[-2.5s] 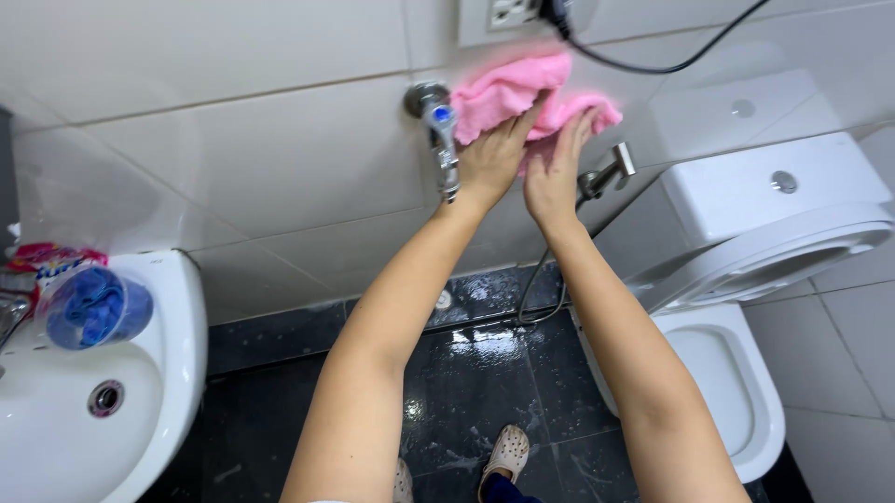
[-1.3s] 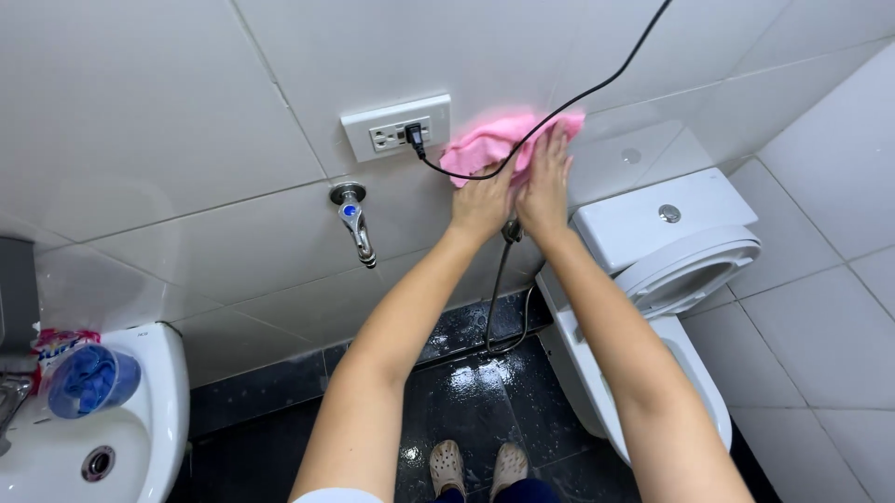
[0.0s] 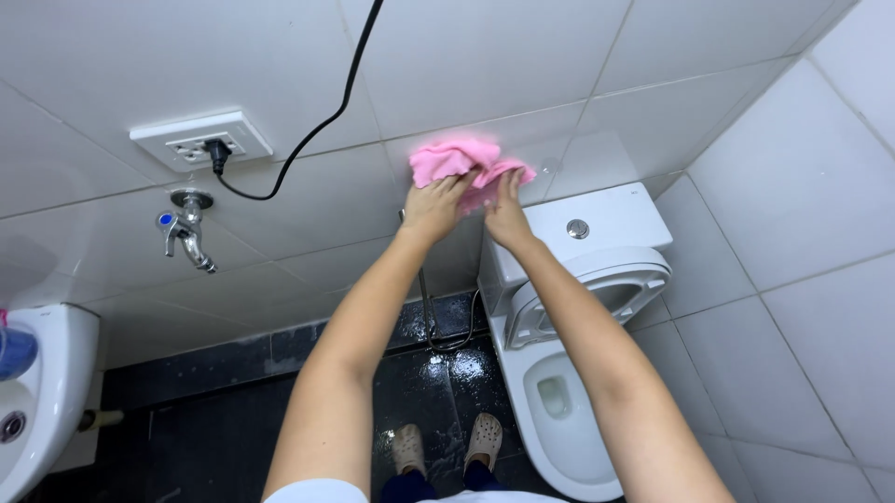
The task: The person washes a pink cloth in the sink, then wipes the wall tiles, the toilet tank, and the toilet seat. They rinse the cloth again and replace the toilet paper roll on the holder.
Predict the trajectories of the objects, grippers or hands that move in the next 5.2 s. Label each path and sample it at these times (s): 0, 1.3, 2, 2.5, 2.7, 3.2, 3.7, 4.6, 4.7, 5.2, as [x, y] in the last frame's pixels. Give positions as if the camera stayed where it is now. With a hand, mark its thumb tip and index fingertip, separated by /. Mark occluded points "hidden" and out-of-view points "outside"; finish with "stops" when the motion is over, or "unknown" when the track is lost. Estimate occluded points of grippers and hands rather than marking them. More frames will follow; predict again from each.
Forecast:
pink cloth: [470, 166] [731, 19] outside outside [815, 49] [616, 189] [536, 186] [632, 224] [652, 217] [694, 236]
left hand: [464, 200]/[476, 163] [725, 20]/outside [719, 57]/[774, 8] unknown
right hand: [486, 195]/[514, 161] [670, 40]/[761, 14] [704, 74]/[757, 48] [803, 58]/[886, 17] [711, 133]/[763, 106] [601, 217]/[602, 211] [533, 217]/[534, 208] [673, 284]/[692, 261] [670, 283]/[698, 261] [662, 284]/[702, 267]

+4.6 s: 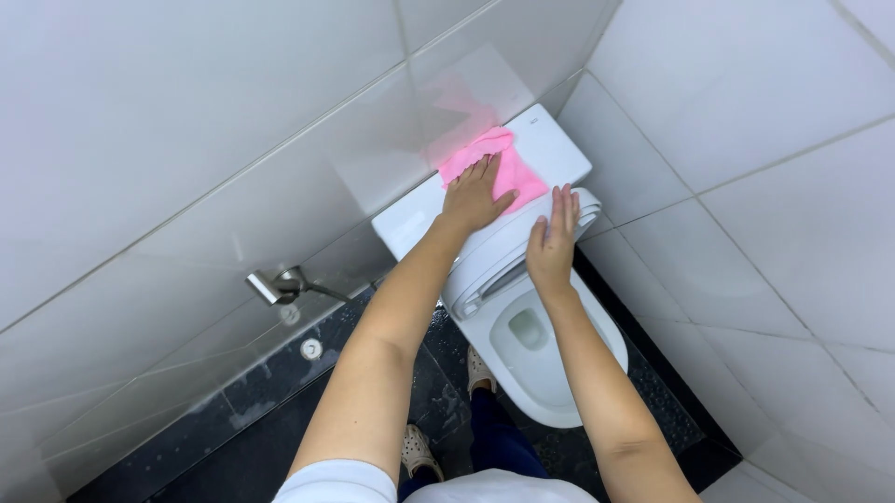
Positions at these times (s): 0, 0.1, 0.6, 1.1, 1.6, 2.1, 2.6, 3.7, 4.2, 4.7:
pink cloth: [494, 166] [512, 152] [556, 158] [443, 221] [422, 264] [500, 211] [560, 161] [461, 256] [420, 243] [411, 235]
left hand: [518, 193]/[497, 152] [536, 179]/[512, 138] [547, 188]/[572, 172] [471, 261]/[466, 220] [423, 278]/[429, 252] [517, 235]/[520, 200] [574, 204]/[574, 186] [462, 291]/[475, 266] [423, 261]/[404, 234] [426, 243]/[409, 224]
right hand: [542, 219]/[552, 190] [539, 220]/[557, 188] [530, 225]/[561, 194] [523, 243]/[559, 222] [488, 275]/[503, 245] [558, 216]/[560, 204] [591, 214]/[578, 205] [470, 277]/[478, 262] [447, 280]/[448, 258] [435, 283]/[435, 261]

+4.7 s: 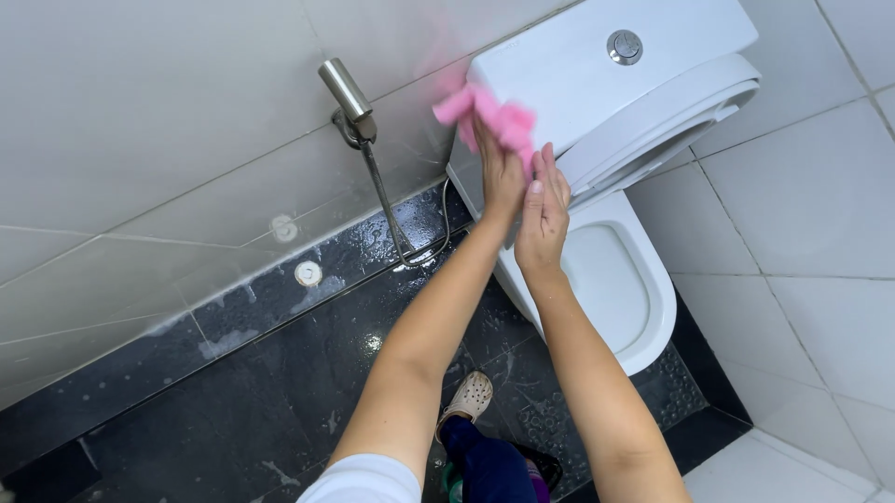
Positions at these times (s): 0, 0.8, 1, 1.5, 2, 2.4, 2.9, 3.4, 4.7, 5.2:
pink cloth: [492, 120] [495, 170] [499, 158] [519, 193] [533, 244] [565, 218] [518, 227] [550, 220] [713, 178] outside
left hand: [514, 134]/[491, 106] [483, 155]/[478, 147] [494, 148]/[496, 132] [534, 213]/[506, 185] [531, 255]/[526, 235] [541, 256]/[552, 241] [547, 253]/[556, 252] [541, 225]/[554, 228] [706, 187]/[720, 194] outside
right hand: [536, 182]/[537, 153] [571, 254]/[553, 235] [577, 263]/[558, 246] [592, 266]/[573, 247] [552, 275]/[546, 262] [561, 243]/[584, 227] [528, 233]/[539, 220] [555, 220]/[559, 213] [679, 181]/[691, 148] outside

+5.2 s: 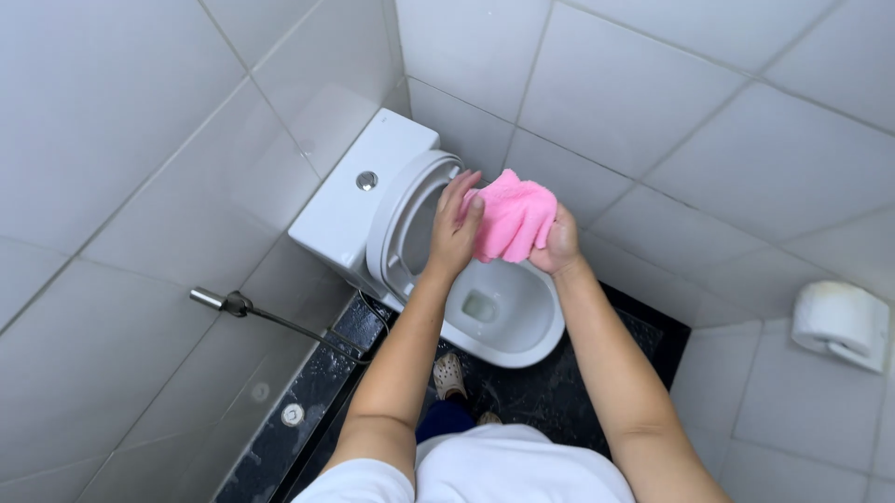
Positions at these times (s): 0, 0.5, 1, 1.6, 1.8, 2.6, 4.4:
pink cloth: [510, 218] [557, 283] [585, 275] [562, 254] [558, 246] [528, 208] outside
left hand: [478, 198]/[477, 175] [555, 238]/[546, 237] [554, 279]/[557, 262] [557, 228]/[568, 245] [551, 219]/[555, 226] [449, 152]/[460, 132] outside
right hand: [544, 195]/[515, 187] [603, 273]/[576, 256] [614, 236]/[598, 233] [624, 220]/[590, 221] [611, 220]/[573, 226] [590, 195]/[595, 180] outside

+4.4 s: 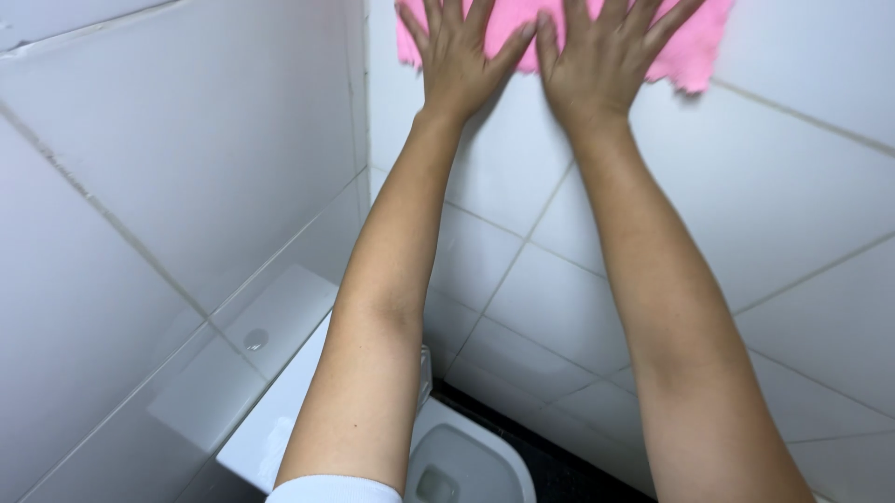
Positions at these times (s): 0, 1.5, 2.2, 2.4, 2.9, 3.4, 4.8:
pink cloth: [559, 31] [626, 53] [637, 285] [699, 205] [751, 209] [657, 324] [767, 275]
left hand: [530, 33]/outside [620, 78]/[585, 2] [617, 305]/[621, 256] [670, 232]/[672, 171] [736, 229]/[754, 165] [621, 340]/[649, 301] [733, 303]/[767, 253]
right hand: [530, 21]/outside [638, 76]/[677, 17] [636, 303]/[666, 285] [680, 210]/[738, 186] [729, 214]/[798, 197] [653, 337]/[691, 322] [755, 284]/[819, 271]

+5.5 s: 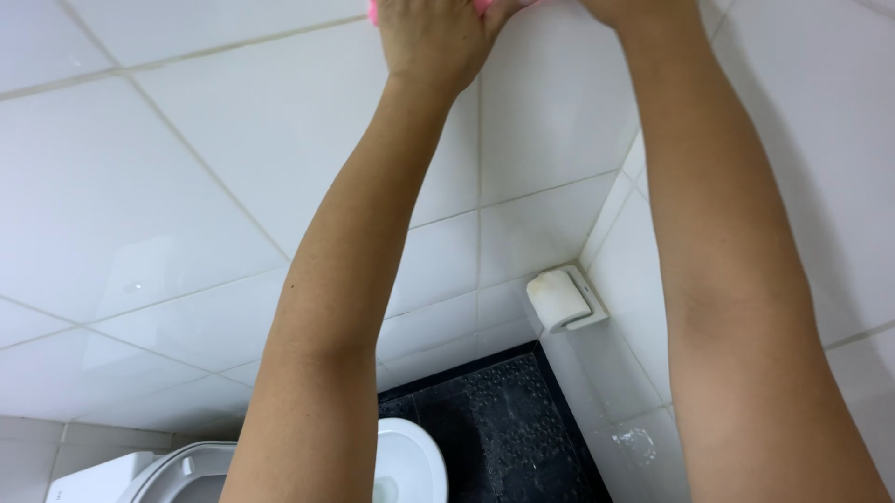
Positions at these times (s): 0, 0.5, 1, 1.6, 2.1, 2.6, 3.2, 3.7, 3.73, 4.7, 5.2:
pink cloth: [546, 79] [602, 87] [603, 193] [639, 122] [558, 204] [446, 224] [569, 246] [692, 224] [690, 224] [519, 427] outside

